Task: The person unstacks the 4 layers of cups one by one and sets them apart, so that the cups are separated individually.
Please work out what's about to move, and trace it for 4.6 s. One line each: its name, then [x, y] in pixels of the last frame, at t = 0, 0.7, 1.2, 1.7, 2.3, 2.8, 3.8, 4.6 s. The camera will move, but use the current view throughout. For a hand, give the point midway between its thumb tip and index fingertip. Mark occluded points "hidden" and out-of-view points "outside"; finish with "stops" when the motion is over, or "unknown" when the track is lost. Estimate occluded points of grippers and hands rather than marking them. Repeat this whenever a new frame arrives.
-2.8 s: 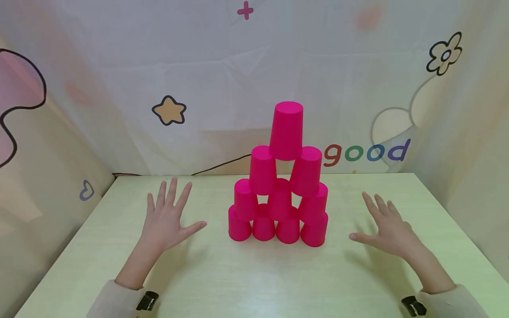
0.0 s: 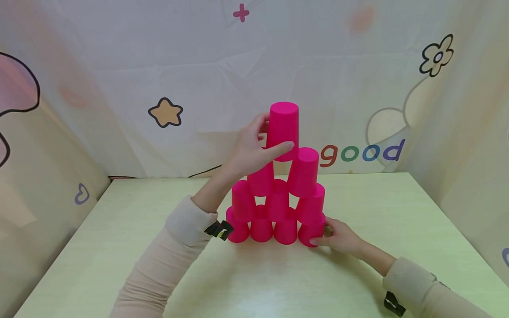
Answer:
pink plastic cup: [283, 131] [261, 129] [234, 132] [209, 146] [198, 168] [195, 183] [189, 209] [192, 213]
left hand: [285, 134] [264, 133] [239, 135] [216, 148] [206, 166] [203, 181] [197, 203] [194, 196]

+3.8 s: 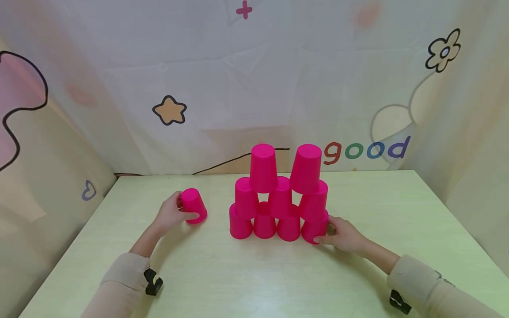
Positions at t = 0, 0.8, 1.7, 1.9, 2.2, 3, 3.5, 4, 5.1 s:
pink plastic cup: [263, 169] [263, 169] [263, 169] [263, 169] [263, 169] [264, 168] [264, 167] [258, 166] [214, 167]
left hand: [201, 201] [198, 193] [211, 175] [218, 173] [227, 170] [262, 164] [268, 163] [262, 162] [221, 162]

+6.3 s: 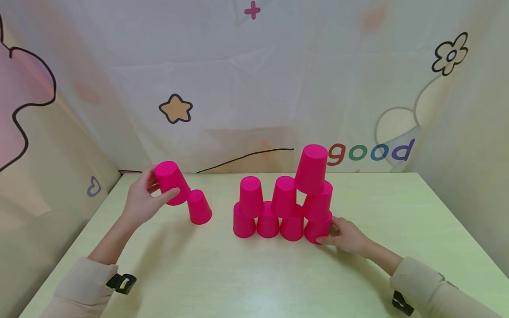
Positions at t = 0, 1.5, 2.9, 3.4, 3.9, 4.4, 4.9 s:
pink plastic cup: [172, 183] [176, 211] stops
left hand: [180, 176] [183, 203] [206, 183] [238, 178] [266, 167] [295, 161] [310, 163]

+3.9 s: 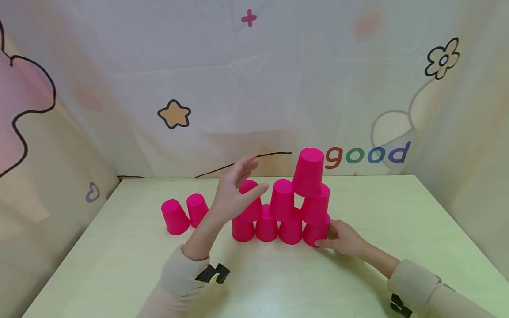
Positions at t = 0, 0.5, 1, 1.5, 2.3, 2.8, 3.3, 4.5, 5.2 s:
pink plastic cup: [309, 172] [309, 172] [309, 172] [309, 172] [300, 180] [283, 183] [260, 177] [208, 183] [162, 187]
left hand: [264, 170] [292, 164] [307, 165] [309, 167] [300, 173] [286, 178] [264, 174] [213, 178] [169, 181]

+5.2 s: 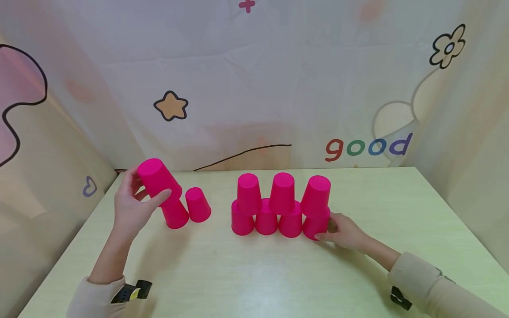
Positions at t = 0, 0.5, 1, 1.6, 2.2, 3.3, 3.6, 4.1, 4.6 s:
pink plastic cup: [160, 182] [142, 188] [134, 197] [141, 208] [148, 215] stops
left hand: [167, 176] [150, 181] [142, 190] [150, 200] [157, 206] [172, 180] [186, 179] [215, 183] [238, 187]

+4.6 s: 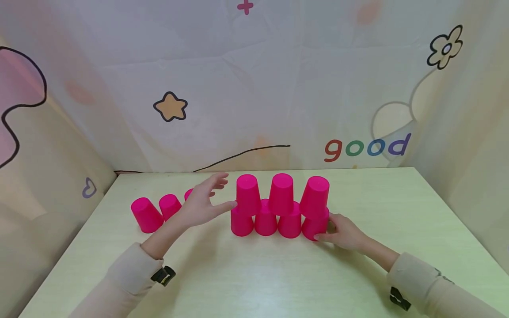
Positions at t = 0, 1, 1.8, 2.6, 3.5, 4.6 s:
pink plastic cup: [248, 195] [248, 195] [223, 194] [189, 190] [137, 185] [108, 210]
left hand: [237, 187] [253, 186] [227, 183] [194, 179] [143, 176] [117, 198]

